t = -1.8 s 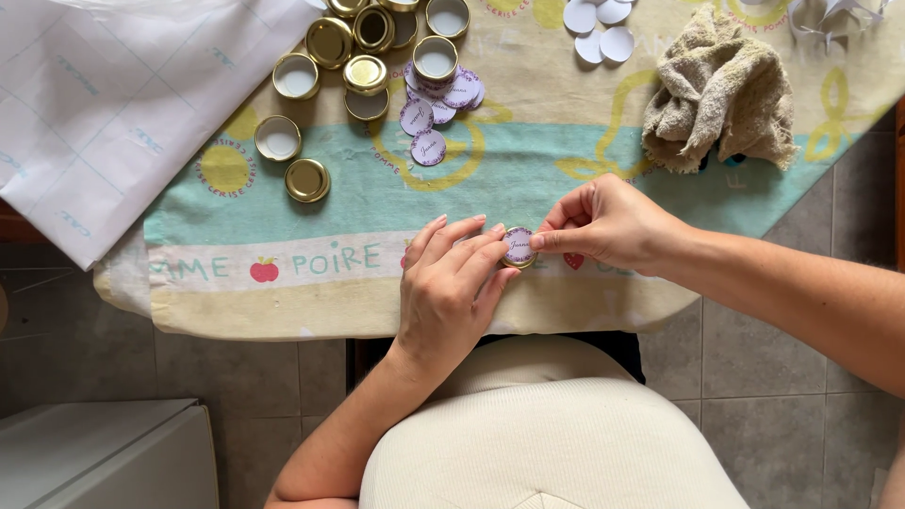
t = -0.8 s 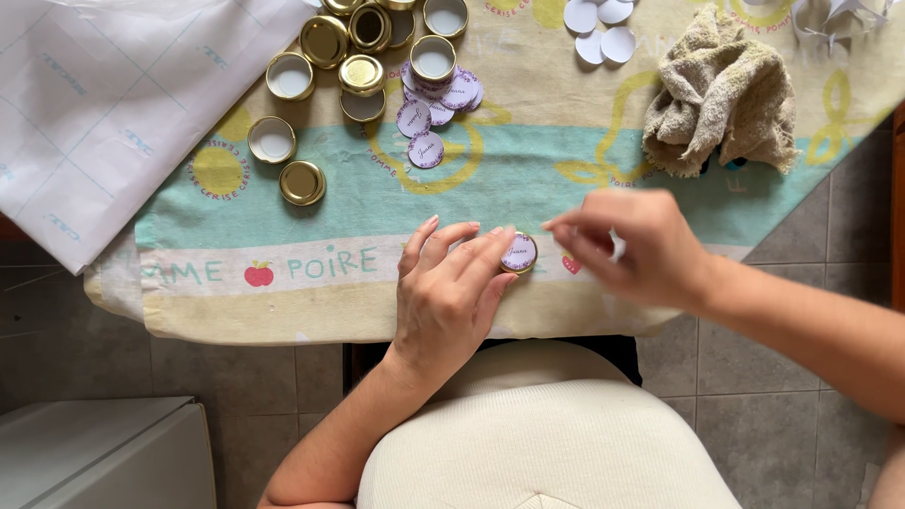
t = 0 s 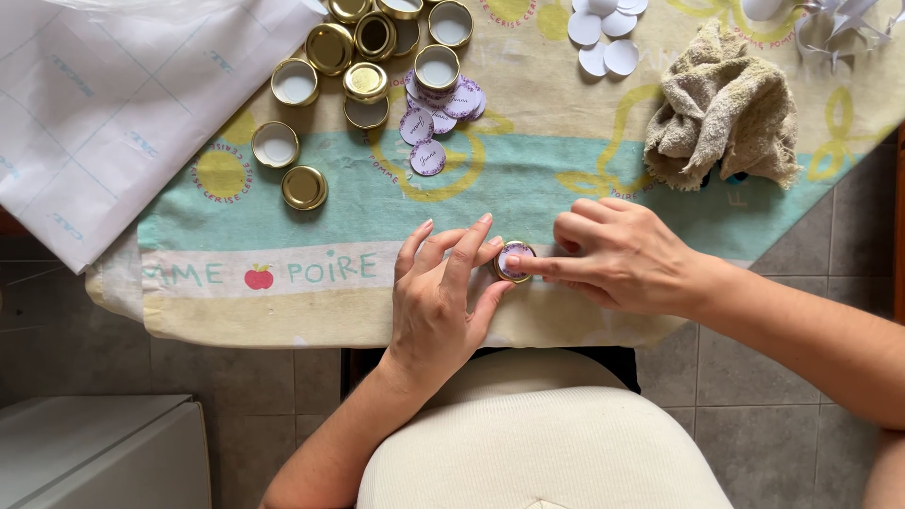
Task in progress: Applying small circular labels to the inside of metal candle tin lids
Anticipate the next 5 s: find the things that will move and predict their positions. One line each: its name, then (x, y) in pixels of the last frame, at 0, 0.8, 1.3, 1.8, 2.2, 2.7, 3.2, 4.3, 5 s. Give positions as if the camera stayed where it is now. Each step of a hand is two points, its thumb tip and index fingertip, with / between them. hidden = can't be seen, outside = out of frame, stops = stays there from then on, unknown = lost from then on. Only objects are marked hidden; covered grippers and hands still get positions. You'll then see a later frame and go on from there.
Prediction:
gold lid with purple label: (516, 262) (514, 260) (514, 260) (513, 260) (513, 260) (511, 262) (510, 259) (514, 280) (513, 300)
left hand: (512, 281)/(488, 219) (511, 280)/(483, 216) (510, 280)/(483, 219) (511, 278)/(484, 223) (509, 278)/(483, 224) (509, 281)/(484, 225) (505, 277)/(483, 237) (504, 288)/(493, 258) (512, 305)/(502, 280)
right hand: (543, 275)/(516, 264) (548, 271)/(519, 264) (560, 275)/(533, 261) (542, 288)/(524, 274) (538, 282)/(518, 280) (556, 267)/(535, 265) (547, 282)/(531, 251) (523, 292)/(522, 271) (533, 314)/(540, 294)

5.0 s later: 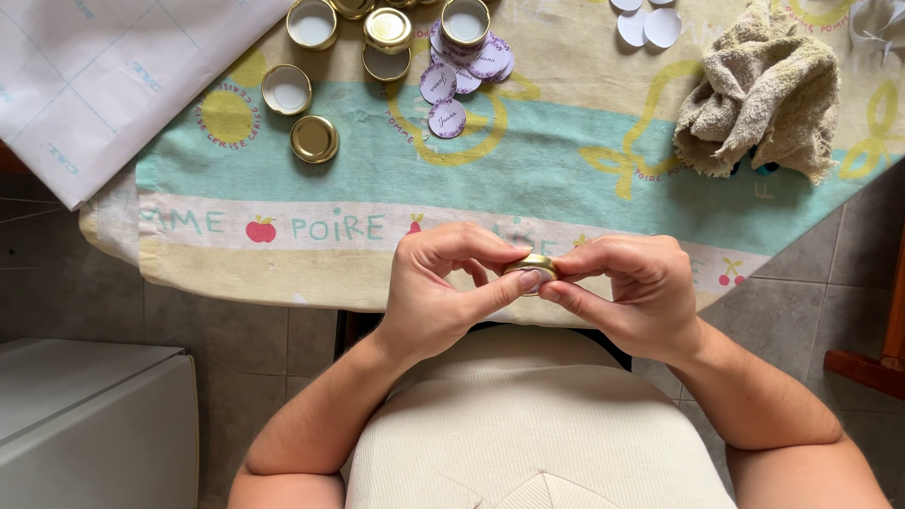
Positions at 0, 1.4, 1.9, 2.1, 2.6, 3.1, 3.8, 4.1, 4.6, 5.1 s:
gold lid with purple label: (532, 273) (546, 276) (563, 242) (581, 173) (675, 95) (676, 91) (620, 123) (580, 179) (581, 181) (564, 200)
beige rag: (758, 96) (758, 96) (758, 96) (758, 96) (834, 66) (817, 74) (790, 88) stops
left hand: (532, 278)/(524, 251) (528, 290)/(528, 253) (545, 237)/(548, 244) (565, 155)/(560, 170) (676, 25)/(731, 55) (688, 1)/(738, 57) (610, 71)/(671, 84) (572, 137)/(629, 138) (504, 125)/(619, 153) (592, 205)/(604, 163)
right hand: (550, 290)/(560, 270) (555, 261)/(564, 268) (581, 228)/(582, 240) (695, 178)/(732, 195) (683, 185)/(706, 98) (650, 192)/(681, 109) (707, 187)/(742, 145) (576, 243)/(593, 151) (570, 278)/(555, 198) (643, 214)/(657, 193)

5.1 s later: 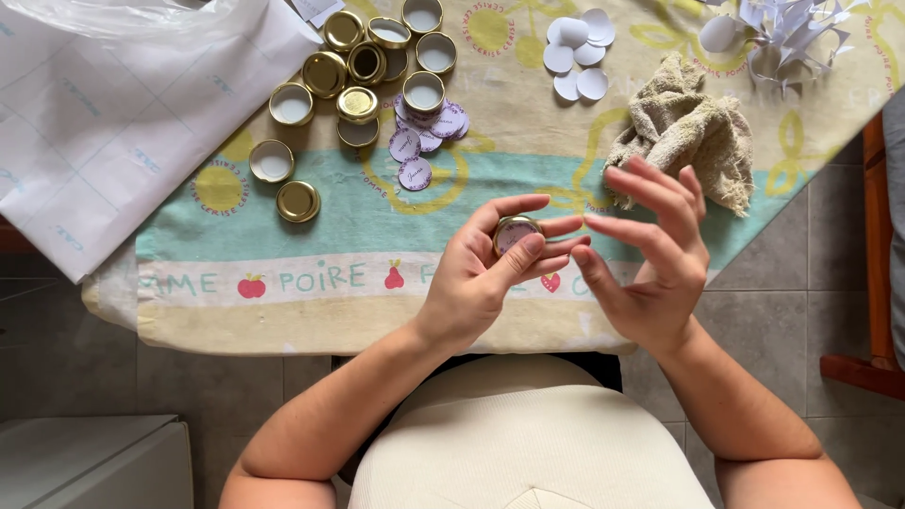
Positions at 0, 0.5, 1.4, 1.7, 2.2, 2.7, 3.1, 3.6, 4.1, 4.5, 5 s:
gold lid with purple label: (518, 238) (502, 242) outside outside outside outside outside outside outside stops
clear plastic bag of lids: (149, 14) (149, 14) (149, 14) (149, 14) (149, 14) (149, 14) outside outside outside outside outside
left hand: (537, 241)/(546, 204) (497, 213)/(533, 207) (301, 245)/(320, 238) (303, 251)/(321, 241) (314, 257)/(327, 248) (189, 209)/(207, 194) outside (133, 15)/outside (233, 41)/(206, 28) outside (358, 119)/(352, 97)
right hand: (580, 245)/(590, 226) (580, 248)/(585, 238) outside outside (191, 9)/outside outside outside outside outside outside outside

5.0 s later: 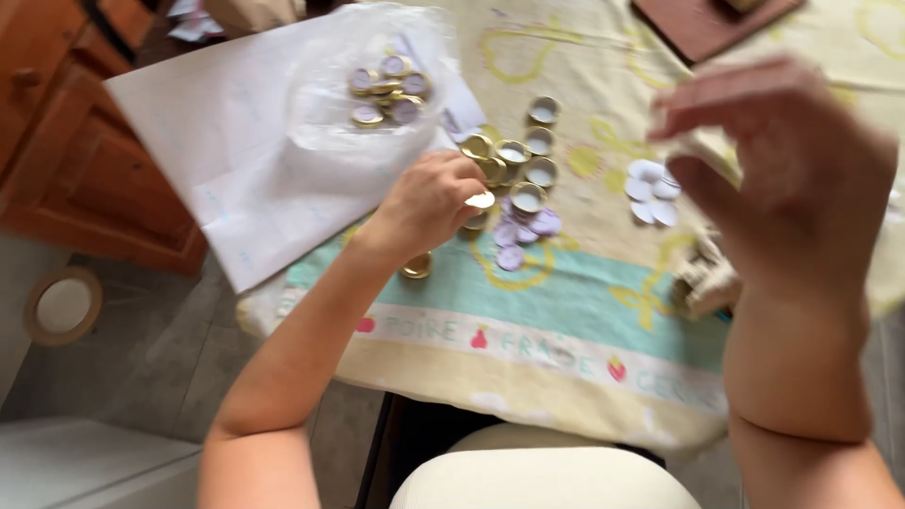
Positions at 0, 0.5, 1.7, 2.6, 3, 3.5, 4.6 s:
plain gold lid: (478, 201) hidden hidden (668, 295) (624, 315) (568, 340) (552, 342)
round purple-edged label: (509, 257) (509, 257) (509, 257) (509, 257) (509, 257) (509, 257) (551, 217)
beige rag: (707, 280) (707, 280) (772, 273) (761, 268) (756, 268) (749, 272) (749, 272)
left hand: (480, 212)/(480, 196) (504, 202)/(526, 178) (660, 251)/(679, 264) (674, 281)/(675, 271) (678, 282)/(680, 279) (564, 348)/(565, 323) (582, 327)/(556, 273)
right hand: (671, 150)/(682, 106) (794, 339)/(795, 331) (679, 343)/(692, 288) (670, 337)/(694, 280) (657, 339)/(694, 283) (726, 322)/(723, 307) (562, 217)/(569, 224)

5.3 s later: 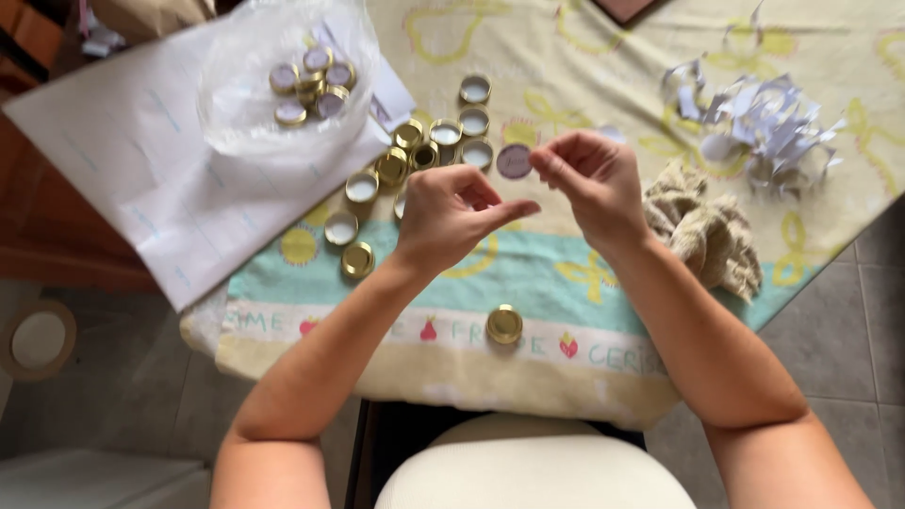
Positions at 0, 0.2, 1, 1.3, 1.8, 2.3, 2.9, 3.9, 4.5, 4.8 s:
round purple-edged label: (513, 161) (513, 170) (494, 186) (493, 191) (491, 190) (491, 190) (490, 191) (519, 166) (505, 171) (501, 173)
left hand: (529, 206)/(502, 207) (513, 197)/(498, 180) (507, 195)/(496, 180) (502, 202)/(494, 179) (503, 202)/(491, 181) (496, 202)/(490, 183) (495, 201)/(489, 181) (493, 207)/(493, 181) (493, 183)/(503, 183) (488, 183)/(500, 180)
right hand: (530, 155)/(535, 162) (532, 160)/(533, 168) (510, 178)/(517, 188) (505, 182)/(513, 190) (507, 183)/(514, 191) (508, 181)/(516, 189) (506, 183)/(514, 190) (535, 162)/(537, 170) (524, 165)/(524, 173) (521, 169)/(520, 177)

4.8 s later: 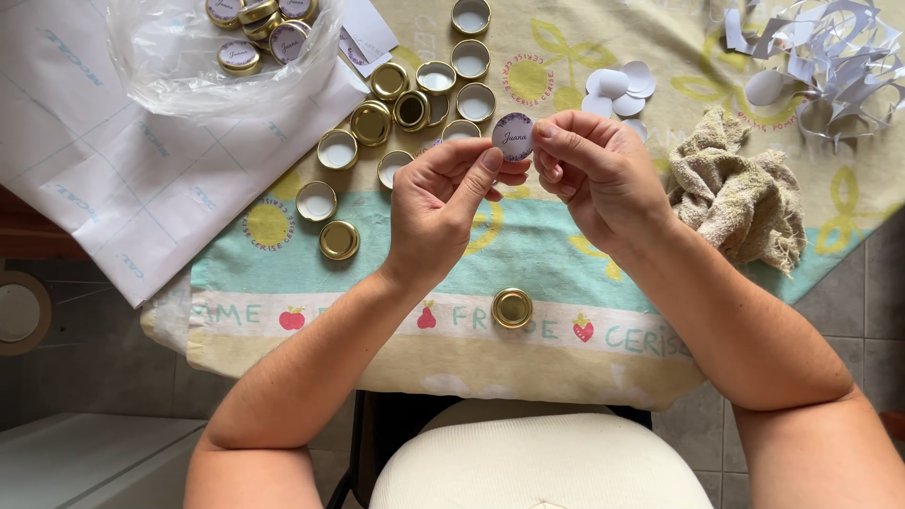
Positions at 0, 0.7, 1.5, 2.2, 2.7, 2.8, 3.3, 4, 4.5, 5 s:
round purple-edged label: (513, 137) (508, 147) (496, 149) (509, 152) (531, 172) stops
left hand: (499, 154)/(514, 148) (527, 183)/(523, 166) (502, 172)/(505, 164) (493, 159)/(498, 132) (516, 189)/(528, 166) (516, 191)/(529, 168) stops
right hand: (539, 131)/(537, 140) (532, 144)/(528, 146) (513, 154)/(515, 153) (524, 155)/(539, 138) (544, 167)/(535, 180) stops

